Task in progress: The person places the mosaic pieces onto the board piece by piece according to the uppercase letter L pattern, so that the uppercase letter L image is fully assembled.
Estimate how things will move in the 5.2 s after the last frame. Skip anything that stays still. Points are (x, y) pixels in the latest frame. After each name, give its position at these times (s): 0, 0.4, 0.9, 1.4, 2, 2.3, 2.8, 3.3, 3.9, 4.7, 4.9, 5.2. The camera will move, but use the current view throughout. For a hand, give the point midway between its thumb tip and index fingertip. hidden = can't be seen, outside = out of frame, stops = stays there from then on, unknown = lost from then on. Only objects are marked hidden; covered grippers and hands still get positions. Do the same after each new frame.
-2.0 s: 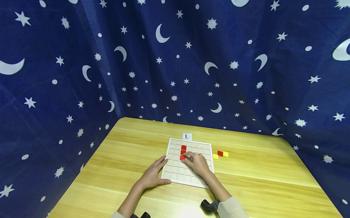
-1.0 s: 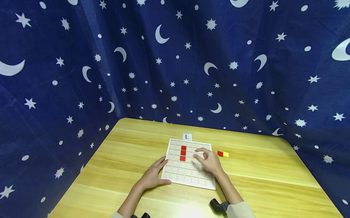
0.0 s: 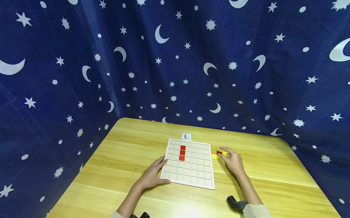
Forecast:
red square mosaic tile: (219, 153) (219, 153) (219, 153) (219, 153) (220, 153) (220, 152) (217, 149) (209, 147) (196, 149) (183, 160) stops
right hand: (223, 153) (224, 153) (224, 155) (224, 155) (225, 155) (225, 154) (222, 151) (214, 150) (200, 152) (186, 162) stops

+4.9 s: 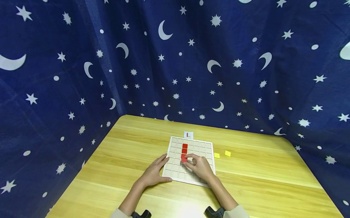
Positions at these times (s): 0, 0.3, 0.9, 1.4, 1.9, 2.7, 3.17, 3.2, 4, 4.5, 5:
right hand: (188, 163) (187, 163) (187, 164) (187, 164) (187, 164) (187, 164) (187, 164) (187, 164) (197, 159) (215, 153) (222, 153)

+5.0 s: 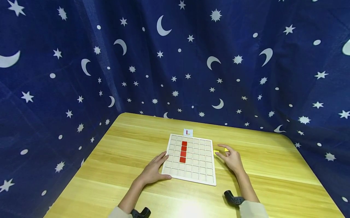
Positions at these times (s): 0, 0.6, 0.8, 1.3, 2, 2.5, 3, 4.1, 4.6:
yellow square mosaic tile: (216, 152) (216, 152) (217, 152) (218, 152) (209, 148) (199, 151) (192, 156) (190, 160) (189, 160)
right hand: (221, 150) (221, 153) (221, 154) (222, 155) (213, 151) (202, 154) (196, 160) (193, 163) (193, 163)

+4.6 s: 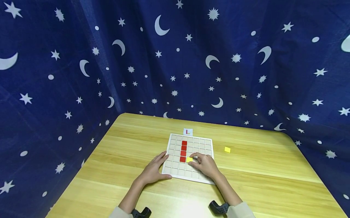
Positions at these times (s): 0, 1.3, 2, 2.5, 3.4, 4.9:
right hand: (193, 162) (197, 157) (209, 148) (222, 145) (230, 149) (231, 152)

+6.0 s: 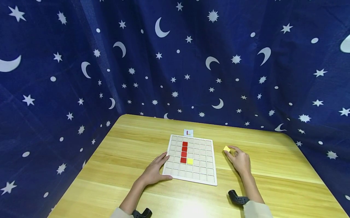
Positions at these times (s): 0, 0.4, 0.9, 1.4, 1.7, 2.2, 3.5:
yellow square mosaic tile: (227, 149) (225, 147) (216, 146) (203, 154) (198, 159) (197, 161) (196, 162)
right hand: (232, 151) (230, 149) (221, 148) (207, 157) (201, 162) (200, 164) (199, 165)

